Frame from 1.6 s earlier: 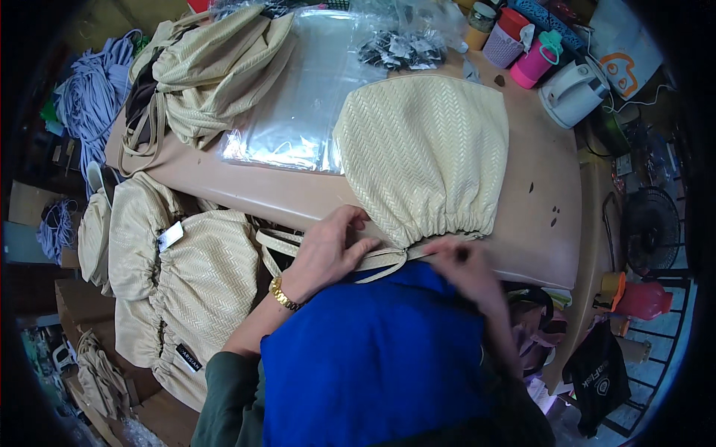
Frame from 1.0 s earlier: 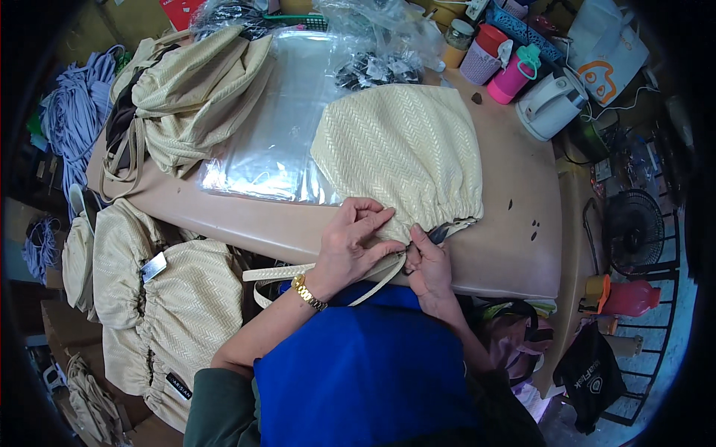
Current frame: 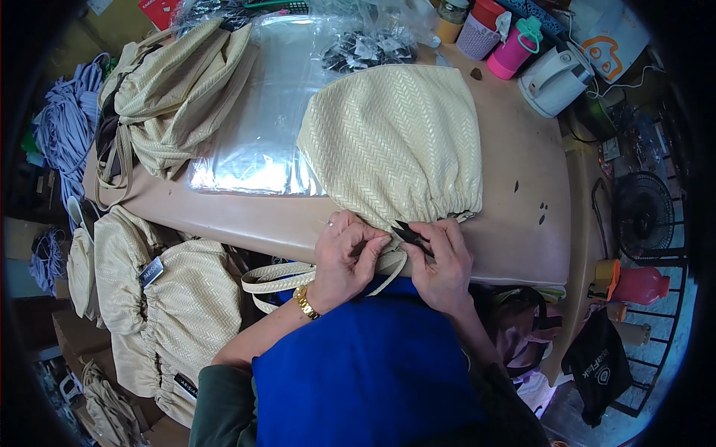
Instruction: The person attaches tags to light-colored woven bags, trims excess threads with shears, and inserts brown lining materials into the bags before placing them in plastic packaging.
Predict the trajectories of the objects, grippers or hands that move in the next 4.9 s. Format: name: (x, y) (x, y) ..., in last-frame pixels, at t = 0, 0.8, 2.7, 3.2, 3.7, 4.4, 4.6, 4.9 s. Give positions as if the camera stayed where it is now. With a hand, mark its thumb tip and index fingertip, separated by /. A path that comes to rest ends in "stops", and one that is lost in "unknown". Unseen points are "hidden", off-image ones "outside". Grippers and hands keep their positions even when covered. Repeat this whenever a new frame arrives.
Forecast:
cream woven drawstring bag: (394, 145) (394, 142) (390, 133) (383, 136) (387, 136) (385, 137) (384, 137) (379, 136)
black thread snips: (412, 236) (449, 234) (417, 222) (401, 218) (434, 196) (432, 207) (424, 225) (401, 218)
left hand: (384, 240)/(377, 239) (362, 229)/(367, 206) (227, 183)/(235, 197) (368, 277)/(376, 248) (362, 232)/(363, 217) (377, 216)/(372, 220) (371, 215)/(365, 219) (373, 220)/(367, 223)
right hand: (409, 244)/(415, 227) (417, 239)/(426, 227) (396, 210)/(413, 198) (374, 225)/(407, 187) (403, 201)/(413, 178) (405, 209)/(414, 192) (406, 222)/(416, 197) (404, 233)/(400, 204)

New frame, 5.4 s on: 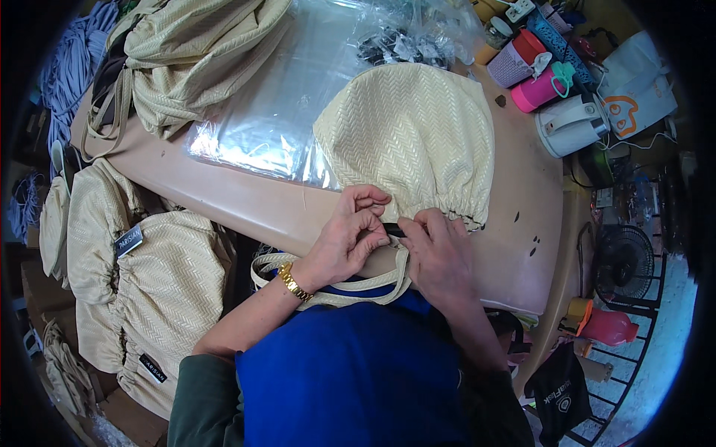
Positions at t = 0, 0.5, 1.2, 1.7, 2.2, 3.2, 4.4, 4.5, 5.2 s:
black thread snips: (396, 230) (422, 251) (443, 225) (512, 114) (541, 131) (413, 214) (399, 191) (411, 187) (466, 205)
small brown lump: (500, 101) (500, 101) (500, 101) (500, 101) (479, 123) (397, 210) (394, 196) (398, 187) (454, 193)
left hand: (389, 238)/(378, 241) (388, 245)/(398, 216) (399, 244)/(405, 207) (396, 232)/(387, 192) (397, 236)/(390, 182) (391, 233)/(386, 179) (379, 227)/(378, 176) (379, 226)/(377, 175) (385, 232)/(393, 173)
right hand: (408, 242)/(406, 224) (396, 251)/(403, 239) (413, 237)/(407, 222) (505, 111)/(512, 107) (521, 129)/(507, 125) (412, 214)/(410, 204) (395, 198)/(405, 191) (397, 195)/(408, 191) (446, 191)/(452, 185)

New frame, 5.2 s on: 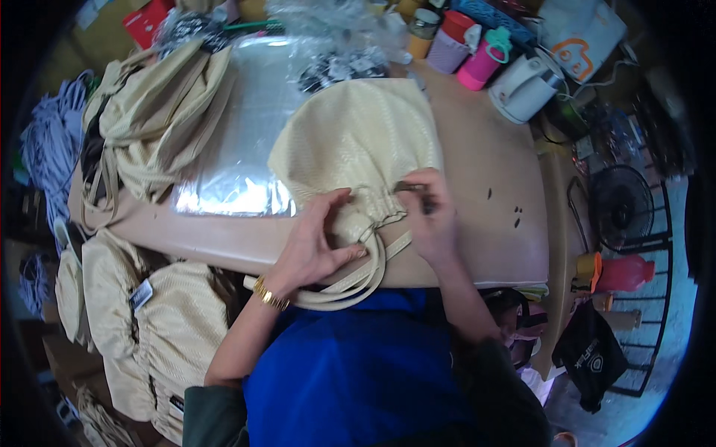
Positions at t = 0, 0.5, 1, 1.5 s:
cream woven drawstring bag: (358, 151) (356, 142) (349, 138) (348, 143)
black thread snips: (423, 197) (495, 217) (448, 201) (389, 209)
small brown lump: (402, 189) (482, 210) (426, 196) (380, 198)
left hand: (355, 241)/(345, 187) (391, 198)/(410, 186) (367, 200)/(367, 191) (366, 196)/(366, 190)
right hand: (399, 189)/(405, 182) (486, 207)/(477, 201) (417, 198)/(417, 192) (397, 201)/(398, 180)

